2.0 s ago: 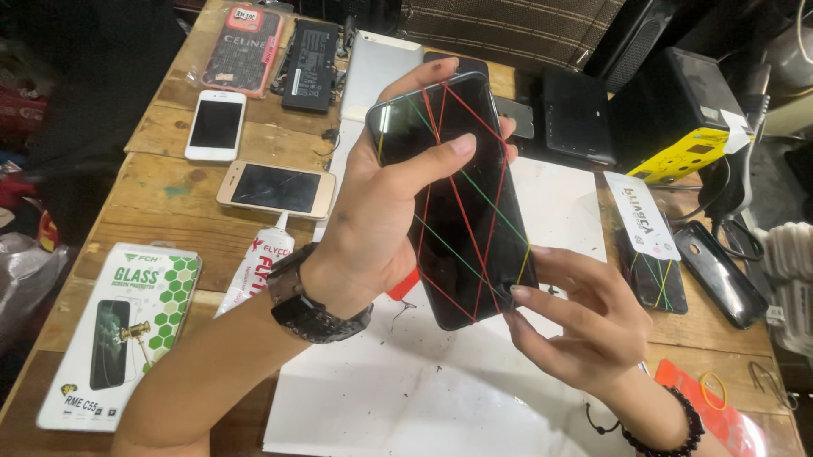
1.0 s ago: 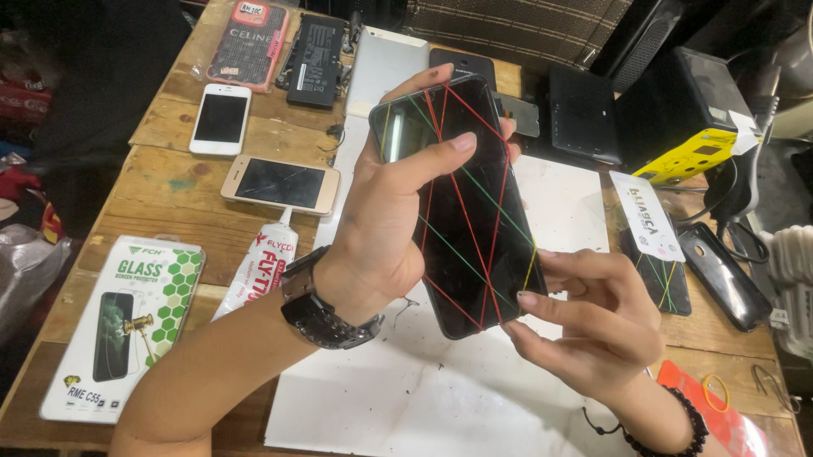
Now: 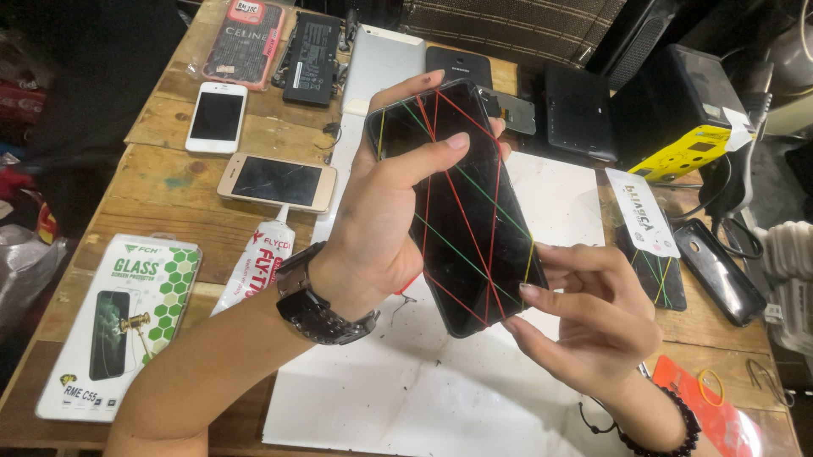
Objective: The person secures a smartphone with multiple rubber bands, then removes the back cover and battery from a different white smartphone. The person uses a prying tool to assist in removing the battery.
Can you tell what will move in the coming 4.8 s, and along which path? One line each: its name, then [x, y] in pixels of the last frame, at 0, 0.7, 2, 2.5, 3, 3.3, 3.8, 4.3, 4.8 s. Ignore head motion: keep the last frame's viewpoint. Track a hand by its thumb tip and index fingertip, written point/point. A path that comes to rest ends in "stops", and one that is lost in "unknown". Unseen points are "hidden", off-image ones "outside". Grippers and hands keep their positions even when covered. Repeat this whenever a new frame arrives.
light blue smartphone wrapped in rubber bands: [459, 208] [460, 211] [509, 125] [521, 119] [507, 128] [467, 132] [378, 181] [393, 194] [377, 196]
yellow rubber band box: hidden hidden [461, 212] [461, 212] [461, 212] [461, 212] [442, 166] [452, 209] [415, 175]
left hand: [458, 147]/[440, 75] [457, 147]/[433, 74] [474, 141]/[491, 127] [487, 153]/[499, 131] [479, 157]/[504, 107] [450, 177]/[455, 93] [391, 214]/[411, 184] [392, 218]/[427, 223] [388, 229]/[397, 195]
right hand: [506, 311]/[528, 287] [508, 309]/[529, 286] [501, 172]/[509, 150] [525, 162]/[531, 128] [531, 212]/[533, 209] [486, 247]/[483, 235] [467, 153]/[474, 146] [468, 205]/[467, 179] [694, 358]/[721, 361]

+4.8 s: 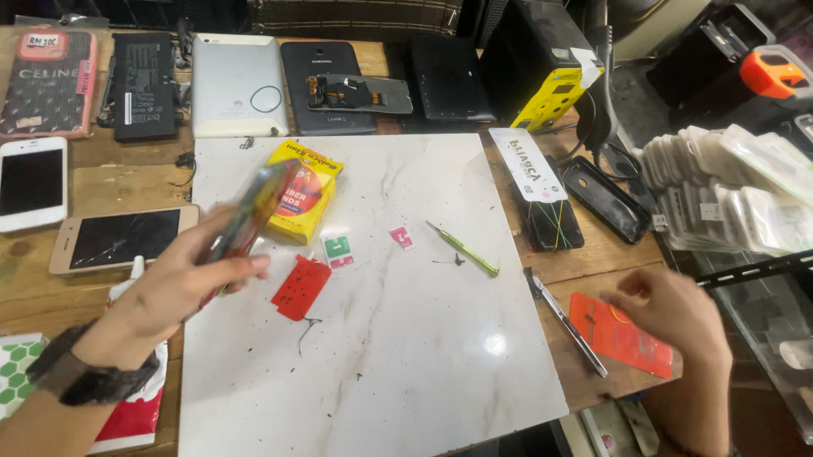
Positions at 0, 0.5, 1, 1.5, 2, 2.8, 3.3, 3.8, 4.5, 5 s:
light blue smartphone wrapped in rubber bands: [244, 226] [303, 258] [295, 284] [312, 294] [346, 306] [325, 300] [323, 306] [258, 268] [311, 316] [345, 333]
yellow rubber band: [619, 310] [614, 311] [598, 297] [619, 267] [550, 277] [329, 307] [325, 325] [376, 254] [334, 312] [289, 375]
left hand: [264, 260]/[272, 217] [305, 306]/[302, 207] [292, 331]/[284, 247] [307, 342]/[347, 296] [326, 355]/[331, 282] [328, 342]/[344, 265] [333, 346]/[371, 291] [240, 330]/[286, 265] [299, 356]/[322, 289] [325, 398]/[347, 300]
right hand: [601, 294]/[624, 289] [633, 292]/[631, 300] [606, 304]/[610, 302] [646, 255]/[659, 255] [402, 355]/[393, 305] [360, 345]/[342, 260] [356, 348]/[333, 261] [415, 315]/[451, 278] [392, 426]/[339, 432] [377, 406]/[336, 404]

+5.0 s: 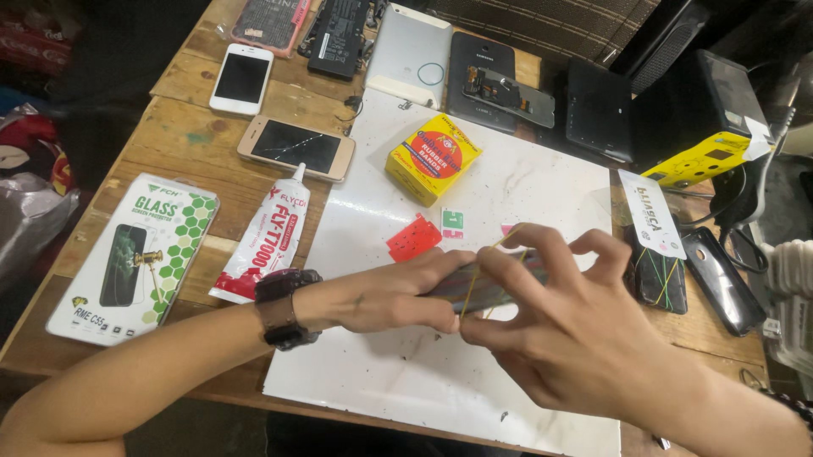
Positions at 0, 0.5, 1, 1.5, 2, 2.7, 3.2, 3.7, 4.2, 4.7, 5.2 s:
light blue smartphone wrapped in rubber bands: [476, 283] [475, 303] [475, 304] [455, 313] [461, 323] [414, 280] [400, 297] [444, 348] [462, 370] [466, 345] [446, 315]
yellow rubber band: [474, 282] [498, 290] [469, 312] [460, 312] [479, 311] [470, 320] [507, 320] [548, 337] [556, 353] [538, 354] [512, 343]
left hand: [458, 324]/[476, 260] [465, 339]/[492, 292] [458, 342]/[488, 319] [457, 343]/[491, 332] [477, 339]/[508, 339] [382, 305]/[470, 269] [361, 343]/[471, 282] [400, 409]/[499, 347] [406, 433]/[522, 375] [411, 400]/[516, 327] [440, 276]/[495, 309]
right hand: [498, 348]/[468, 331] [529, 371]/[526, 358] [573, 375]/[576, 345] [508, 316]/[502, 310] [548, 297]/[526, 294] [528, 368]/[572, 368] [714, 336]/[702, 372] [744, 336]/[737, 349] [742, 341]/[721, 298] [725, 419]/[687, 267] [537, 409]/[544, 256]

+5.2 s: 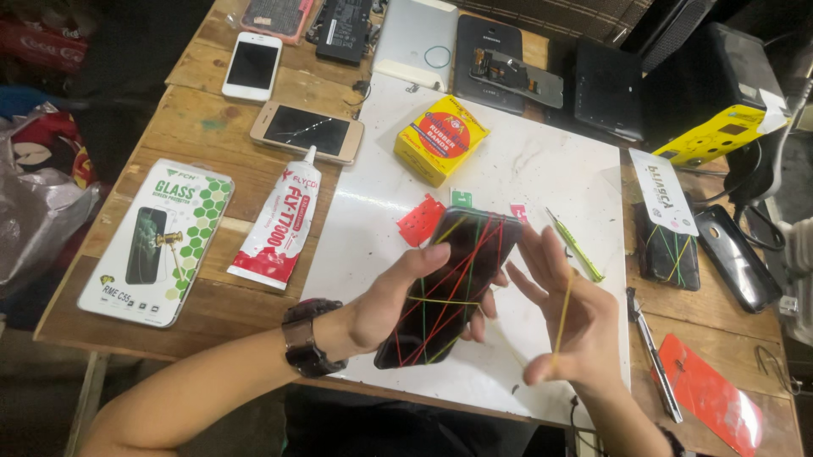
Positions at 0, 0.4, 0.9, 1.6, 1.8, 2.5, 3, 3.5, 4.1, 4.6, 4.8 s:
light blue smartphone wrapped in rubber bands: [448, 289] [459, 333] [469, 346] [488, 359] [430, 280] [410, 303] [416, 383] [447, 361] [483, 390] [491, 421] [535, 444]
yellow rubber band: [514, 317] [505, 310] [493, 301] [467, 324] [432, 296] [439, 330] [472, 341] [513, 354] [496, 371] [478, 389] [487, 414]
left hand: [440, 250]/[497, 285] [483, 322]/[471, 316] [484, 389]/[470, 304] [435, 382]/[477, 305] [408, 351]/[477, 261] [401, 379]/[475, 276] [442, 402]/[494, 338] [427, 417]/[508, 331] [475, 427]/[489, 354] [486, 440]/[506, 409] [491, 440]/[517, 394]
right hand: [538, 378]/[545, 233] [468, 370]/[473, 247] [477, 316]/[464, 241] [522, 275]/[490, 269] [551, 270]/[553, 263] [703, 287]/[696, 329] [692, 304]/[653, 245] [665, 337]/[629, 228] outside/[481, 323] [470, 413]/[450, 319] [464, 381]/[448, 306]

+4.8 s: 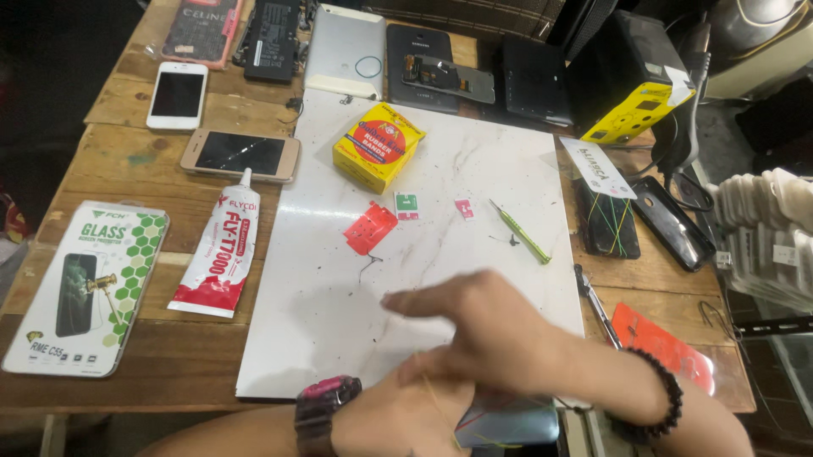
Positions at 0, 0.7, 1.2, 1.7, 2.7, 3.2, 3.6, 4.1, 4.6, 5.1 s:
light blue smartphone wrapped in rubber bands: [495, 424] [394, 293] [391, 315] [449, 403] [436, 354] [403, 339] [415, 229] [424, 213] [414, 206] [416, 211]
yellow rubber band: [437, 401] [409, 294] [449, 329] [530, 306] [446, 338] [438, 314] [426, 233] [425, 219] [419, 216] [422, 221]
left hand: [453, 428]/[474, 379] [405, 330]/[436, 261] [405, 345]/[437, 295] outside/[468, 355] [439, 389]/[443, 353] [470, 288]/[458, 314] [395, 224]/[449, 214] [399, 172]/[430, 166] [403, 190]/[417, 174] [396, 214]/[414, 186]
right hand: [413, 373]/[389, 301] [515, 295]/[555, 312] [603, 348]/[608, 370] [570, 296]/[570, 241] [433, 382]/[415, 320] [445, 320]/[451, 262] [469, 250]/[499, 186] [454, 245]/[471, 199] [442, 236]/[454, 208] [442, 235]/[452, 212]

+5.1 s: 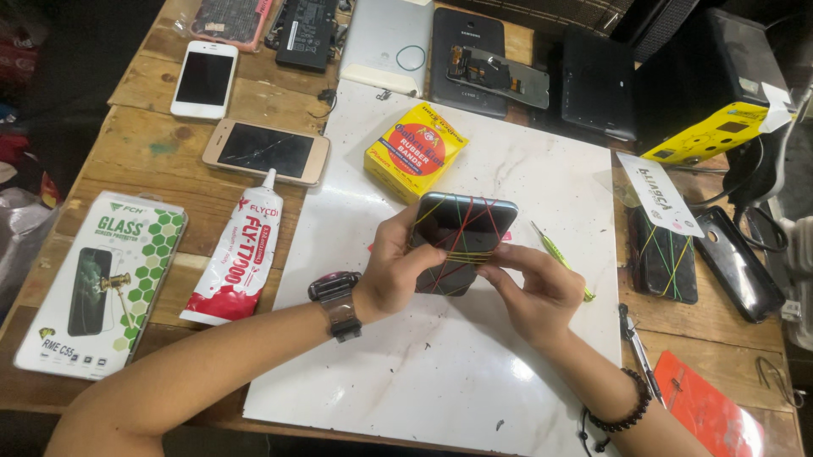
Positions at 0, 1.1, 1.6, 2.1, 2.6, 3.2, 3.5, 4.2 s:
light blue smartphone wrapped in rubber bands: [457, 245] [451, 262] [455, 298] [461, 305] [455, 300] [515, 248] [507, 257] [501, 262]
yellow rubber band: [464, 258] [461, 268] [458, 295] [464, 301] [463, 300] [518, 247] [506, 259] [499, 266]
left hand: [436, 249]/[458, 219] [433, 247]/[467, 210] [441, 268]/[475, 243] [446, 273]/[481, 245] [443, 274]/[476, 247] [474, 268]/[479, 206] [467, 283]/[470, 264] [452, 273]/[456, 263]
right hand: [484, 272]/[499, 249] [493, 282]/[515, 218] [500, 312]/[503, 259] [506, 309]/[506, 265] [502, 307]/[504, 273] [528, 272]/[528, 215] [520, 283]/[523, 224] [508, 292]/[528, 226]

